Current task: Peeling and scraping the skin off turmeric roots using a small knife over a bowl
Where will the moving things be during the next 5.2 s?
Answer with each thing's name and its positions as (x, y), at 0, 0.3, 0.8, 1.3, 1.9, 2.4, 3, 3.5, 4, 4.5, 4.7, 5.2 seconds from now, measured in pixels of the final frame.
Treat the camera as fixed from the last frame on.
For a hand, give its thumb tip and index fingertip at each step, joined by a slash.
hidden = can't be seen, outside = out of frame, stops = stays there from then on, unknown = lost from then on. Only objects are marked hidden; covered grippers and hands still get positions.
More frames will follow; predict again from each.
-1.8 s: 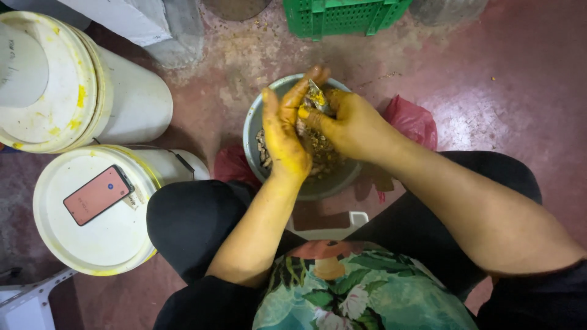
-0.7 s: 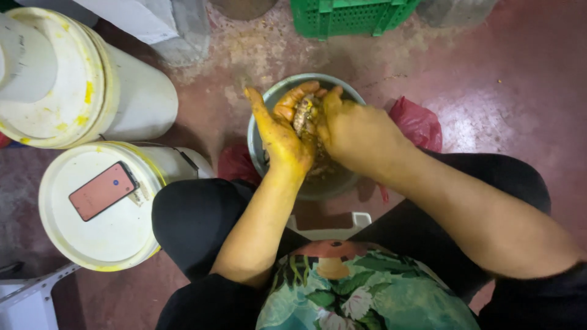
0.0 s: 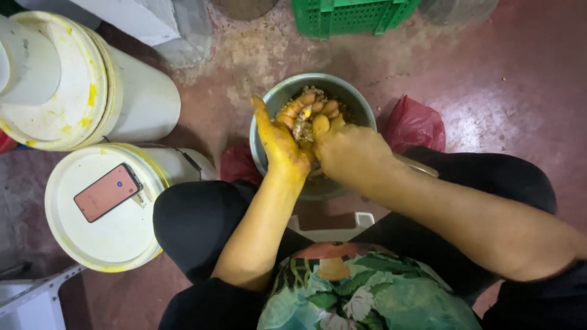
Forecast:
turmeric root: (303, 125) (305, 117) (291, 111) (293, 110) (293, 112) (300, 111) (296, 109) (301, 110) (300, 107) (298, 110) stops
small knife with wooden handle: (367, 149) (321, 118) (337, 126) (356, 136) (360, 147) (313, 106) (359, 134) (358, 141) (329, 102) (363, 146) (315, 115) (316, 114)
left hand: (251, 101)/(316, 95) (247, 90)/(318, 85) (234, 84)/(306, 77) (230, 87)/(306, 76) (231, 91)/(304, 84) (246, 87)/(310, 65) (245, 86)/(308, 76) (251, 86)/(319, 76) (291, 80)/(314, 69) (296, 95)/(312, 76) (275, 82)/(314, 73) (256, 73)/(321, 66)
right hand: (322, 143)/(330, 135) (311, 121)/(323, 126) (304, 144)/(316, 131) (308, 136)/(321, 110) (308, 151)/(314, 130) (316, 122)/(319, 98) (313, 125)/(324, 99) (306, 141)/(319, 123) (325, 108)/(342, 102) (308, 140)/(318, 127) (312, 131)/(324, 110) (311, 116)/(329, 95)

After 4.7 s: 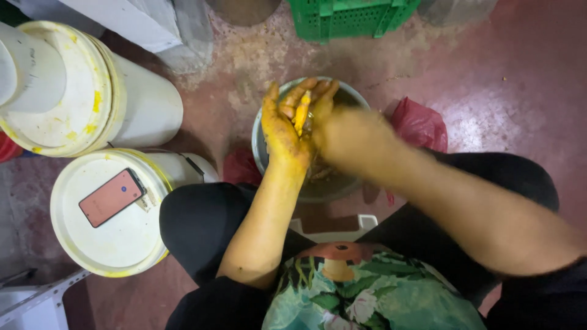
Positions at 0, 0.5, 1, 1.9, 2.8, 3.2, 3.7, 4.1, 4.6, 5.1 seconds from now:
small knife with wooden handle: (316, 116) (318, 115) (319, 114) (319, 115) (314, 121) (313, 132) (360, 135) (363, 146) (368, 123) (359, 147)
left hand: (277, 85)/(315, 75) (258, 76)/(322, 68) (304, 88)/(311, 69) (305, 89)/(322, 71) (292, 85)/(312, 71) (295, 81)/(314, 67) (290, 84)/(311, 70) (290, 84)/(309, 70) (302, 82)/(327, 70) (296, 84)/(321, 67)
right hand: (314, 132)/(326, 111) (313, 117)/(330, 96) (313, 121)/(324, 108) (324, 122)/(332, 83) (315, 135)/(327, 119) (309, 145)/(324, 131) (311, 135)/(320, 120) (307, 154)/(315, 140) (323, 120)/(328, 97) (305, 153)/(317, 138)

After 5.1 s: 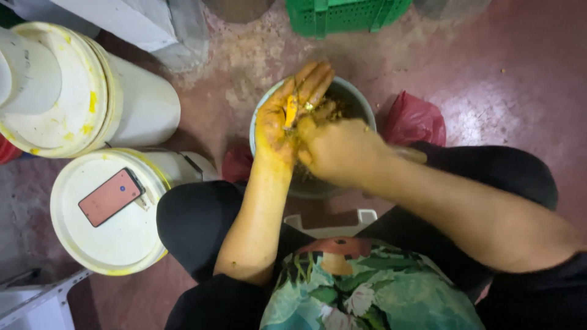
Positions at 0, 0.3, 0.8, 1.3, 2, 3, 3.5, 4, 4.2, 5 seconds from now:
small knife with wooden handle: (356, 143) (356, 146) (357, 141) (355, 131) (357, 141) (357, 132) (362, 140) (355, 130) (355, 141) (369, 130)
left hand: (291, 81)/(316, 63) (287, 81)/(313, 62) (290, 86)/(315, 67) (281, 81)/(305, 63) (283, 83)/(305, 66) (285, 76)/(306, 71) (284, 78)/(306, 70) (276, 78)/(292, 73) (280, 80)/(300, 77) (290, 78)/(315, 66)
right hand: (301, 151)/(313, 135) (300, 156)/(315, 142) (305, 141)/(319, 124) (309, 138)/(315, 120) (302, 152)/(306, 140) (297, 136)/(313, 124) (313, 143)/(325, 141) (308, 134)/(314, 118) (301, 151)/(313, 135) (318, 136)/(328, 132)

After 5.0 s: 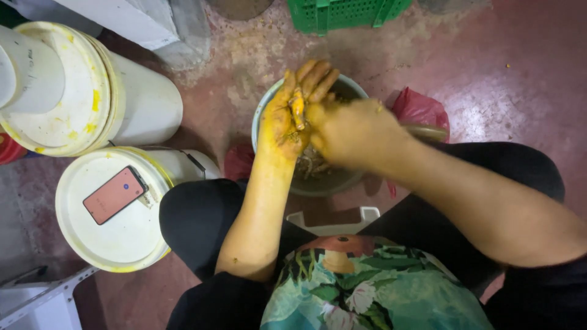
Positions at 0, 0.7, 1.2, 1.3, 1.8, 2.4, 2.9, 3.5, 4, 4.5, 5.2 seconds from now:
turmeric root: (298, 108) (296, 108) (293, 110) (293, 112) (291, 109) (293, 113) (283, 108) (304, 76) (322, 66) (323, 3) (302, 25)
small knife with wooden handle: (371, 125) (364, 112) (366, 125) (366, 117) (365, 130) (364, 127) (360, 147) (334, 82) (393, 113) (331, 27) (303, 59)
left hand: (291, 72)/(317, 60) (294, 73)/(318, 55) (295, 79)/(319, 57) (295, 76)/(318, 55) (293, 77)/(316, 57) (295, 78)/(315, 56) (281, 71)/(299, 51) (316, 83)/(297, 45) (327, 87)/(321, 42) (344, 16)/outside (281, 12)/(298, 9)
right hand: (320, 131)/(330, 127) (320, 117)/(323, 85) (318, 126)/(325, 105) (318, 121)/(324, 97) (310, 132)/(322, 117) (313, 128)/(321, 108) (301, 166)/(303, 150) (314, 95)/(321, 98) (352, 58)/(361, 87) (324, 39)/(343, 37) (309, 73)/(322, 70)

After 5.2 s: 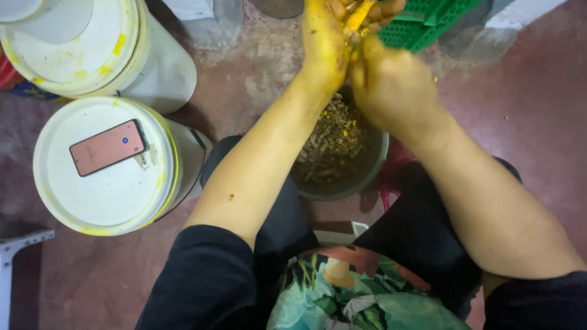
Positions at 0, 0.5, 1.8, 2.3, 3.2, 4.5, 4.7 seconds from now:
turmeric root: (359, 16) (345, 29) (341, 98) (345, 88) (359, 87) (361, 87) (367, 93)
small knife with wooden handle: (356, 44) (345, 56) (355, 107) (401, 108) (403, 104) (409, 109) (385, 91)
left hand: outside outside (340, 77)/(341, 71) (344, 63)/(345, 73) (358, 59)/(358, 68) (358, 68)/(371, 60) (362, 74)/(376, 61)
right hand: (358, 59)/(370, 59) (342, 78)/(351, 63) (336, 129)/(364, 102) (347, 116)/(374, 101) (356, 116)/(386, 108) (362, 121)/(388, 109) (358, 125)/(395, 101)

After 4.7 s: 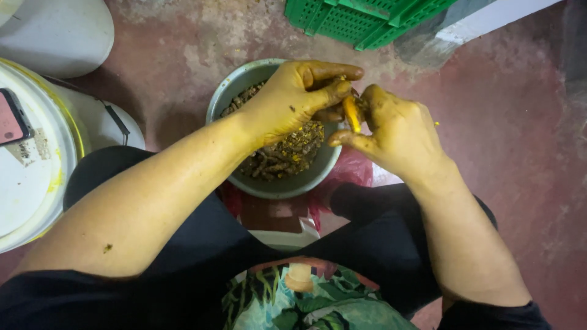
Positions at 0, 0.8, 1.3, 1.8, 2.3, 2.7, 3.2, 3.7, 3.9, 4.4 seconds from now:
turmeric root: (351, 111) (352, 112) (349, 110) (344, 92) (342, 114) (336, 113) (341, 116) (346, 118) (344, 121) (350, 99)
small knife with wooden handle: (365, 106) (363, 111) (400, 130) (371, 102) (356, 120) (391, 137) (357, 113) (399, 139) (391, 136) (371, 106)
left hand: (350, 88)/(365, 74) (352, 91)/(365, 74) (348, 92)/(358, 80) (335, 88)/(352, 57) (347, 95)/(363, 80) (344, 89)/(359, 77) (348, 90)/(359, 73) (349, 96)/(357, 82) (351, 99)/(357, 84) (350, 84)/(360, 64)
right hand: (333, 140)/(373, 118) (338, 139)/(370, 121) (335, 140)/(378, 129) (339, 137)/(375, 111) (332, 149)/(360, 121) (329, 146)/(361, 127) (323, 150)/(362, 121) (333, 144)/(370, 129) (327, 148)/(357, 125) (342, 116)/(346, 120)

